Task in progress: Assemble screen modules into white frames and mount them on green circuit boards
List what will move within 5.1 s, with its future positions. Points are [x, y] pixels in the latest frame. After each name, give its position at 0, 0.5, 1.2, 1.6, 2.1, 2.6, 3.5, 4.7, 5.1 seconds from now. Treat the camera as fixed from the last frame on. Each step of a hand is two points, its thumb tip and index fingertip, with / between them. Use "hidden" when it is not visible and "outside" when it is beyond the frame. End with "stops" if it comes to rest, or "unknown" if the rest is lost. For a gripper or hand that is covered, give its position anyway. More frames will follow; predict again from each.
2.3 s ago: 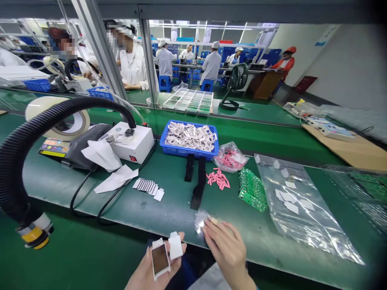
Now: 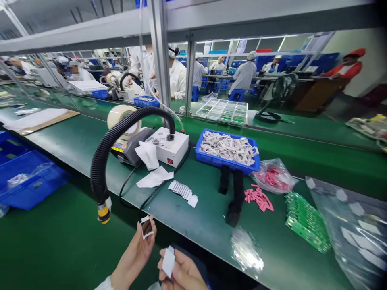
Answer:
white frame with dark screen: [147, 228] [215, 278] [252, 288] [250, 286] [251, 283] [235, 264] [230, 269] outside outside
white backlight panel: [168, 262] [276, 286] outside [289, 287] [256, 287] [236, 263] [230, 268] [243, 288] [243, 288]
pink connector strip: hidden hidden hidden hidden hidden hidden [274, 208] outside outside
left hand: [142, 225]/[147, 216] [202, 263]/[213, 254] [234, 271]/[247, 263] [235, 271]/[247, 261] [250, 288]/[249, 263] [232, 264]/[236, 253] [223, 260]/[228, 253] [233, 275]/[244, 270] [242, 287]/[248, 273]
right hand: [172, 265]/[160, 253] outside/[257, 272] outside/[272, 287] outside/[271, 284] outside outside/[240, 270] [277, 215]/[274, 214] outside outside

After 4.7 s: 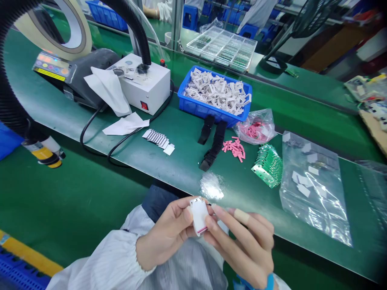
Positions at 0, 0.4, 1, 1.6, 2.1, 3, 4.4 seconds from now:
white frame with dark screen: [200, 217] [200, 216] [184, 214] [113, 183] [83, 171] [173, 186] [205, 201]
white backlight panel: [200, 215] [200, 215] [184, 214] hidden hidden hidden hidden
pink connector strip: [203, 230] [207, 233] [195, 221] hidden hidden hidden hidden
left hand: [192, 207]/[204, 202] [197, 218]/[207, 205] [169, 218]/[179, 187] [100, 185]/[102, 172] [79, 174]/[85, 165] [168, 178]/[181, 176] [206, 209]/[215, 196]
right hand: [207, 229]/[204, 221] [204, 231]/[202, 228] [188, 224]/[195, 206] [103, 174]/[104, 167] [68, 89]/[66, 98] [187, 191]/[188, 196] [204, 203]/[206, 191]

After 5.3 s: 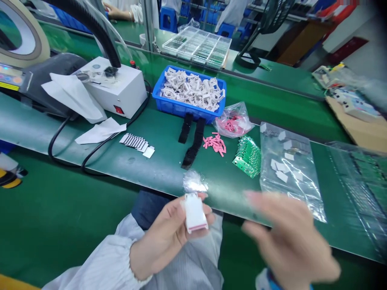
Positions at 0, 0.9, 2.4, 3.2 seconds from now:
white frame with dark screen: [195, 214] [180, 208] [161, 215] hidden
white backlight panel: [195, 212] [179, 207] hidden hidden
pink connector strip: [198, 228] [183, 218] hidden hidden
green circuit board: hidden [186, 202] [150, 210] [150, 203]
left hand: [186, 203]/[201, 197] [173, 206]/[186, 192] [157, 219]/[176, 190] [156, 209]/[180, 190]
right hand: [241, 208]/[246, 195] [200, 211]/[216, 215] [173, 220]/[192, 216] [166, 222]/[174, 243]

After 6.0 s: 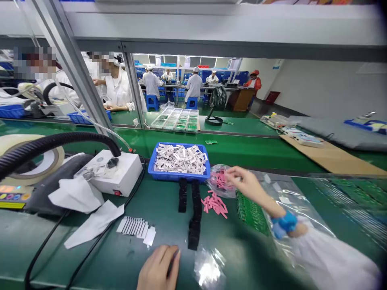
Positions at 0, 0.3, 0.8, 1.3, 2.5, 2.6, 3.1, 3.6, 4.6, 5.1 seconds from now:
dark glass screen: hidden hidden [210, 241] outside outside outside outside outside outside outside
right hand: [226, 174]/[225, 173] [198, 235]/[206, 236] [196, 236]/[201, 242] outside outside outside outside outside outside outside

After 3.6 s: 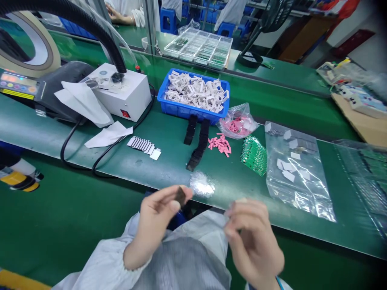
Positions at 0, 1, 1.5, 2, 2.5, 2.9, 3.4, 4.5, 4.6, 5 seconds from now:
dark glass screen: [180, 197] [198, 238] [202, 238] [206, 240] [184, 202] [202, 194] [227, 181] [224, 198] [211, 198] [204, 209]
white plastic frame: hidden hidden hidden hidden hidden hidden hidden [207, 193] [206, 198] [199, 209]
left hand: [183, 204]/[186, 190] [189, 230]/[218, 243] [211, 263]/[218, 223] [216, 272]/[220, 228] [192, 211]/[188, 191] [200, 206]/[193, 168] [196, 138]/[190, 118] [196, 198]/[213, 172] [196, 203]/[209, 171] [189, 216]/[199, 192]
right hand: [224, 212]/[221, 218] [193, 254]/[200, 227] [214, 224]/[212, 231] [214, 226]/[211, 234] [204, 179]/[203, 179] [202, 205]/[203, 184] [230, 186]/[229, 178] [225, 206]/[228, 193] [216, 208]/[220, 194] [205, 219]/[206, 198]

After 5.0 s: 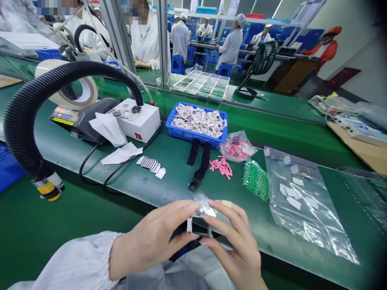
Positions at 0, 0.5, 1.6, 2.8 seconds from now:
dark glass screen: [203, 226] [183, 219] [149, 225] [190, 248]
white plastic frame: [198, 226] [183, 221] [149, 225] [190, 249]
white backlight panel: [161, 172] [161, 172] [168, 218] [200, 237]
left hand: [189, 234]/[196, 206] [177, 230]/[180, 201] [143, 213]/[162, 219] [184, 236]/[199, 243]
right hand: [204, 238]/[205, 217] [187, 231]/[188, 213] [169, 225]/[171, 219] [191, 246]/[191, 225]

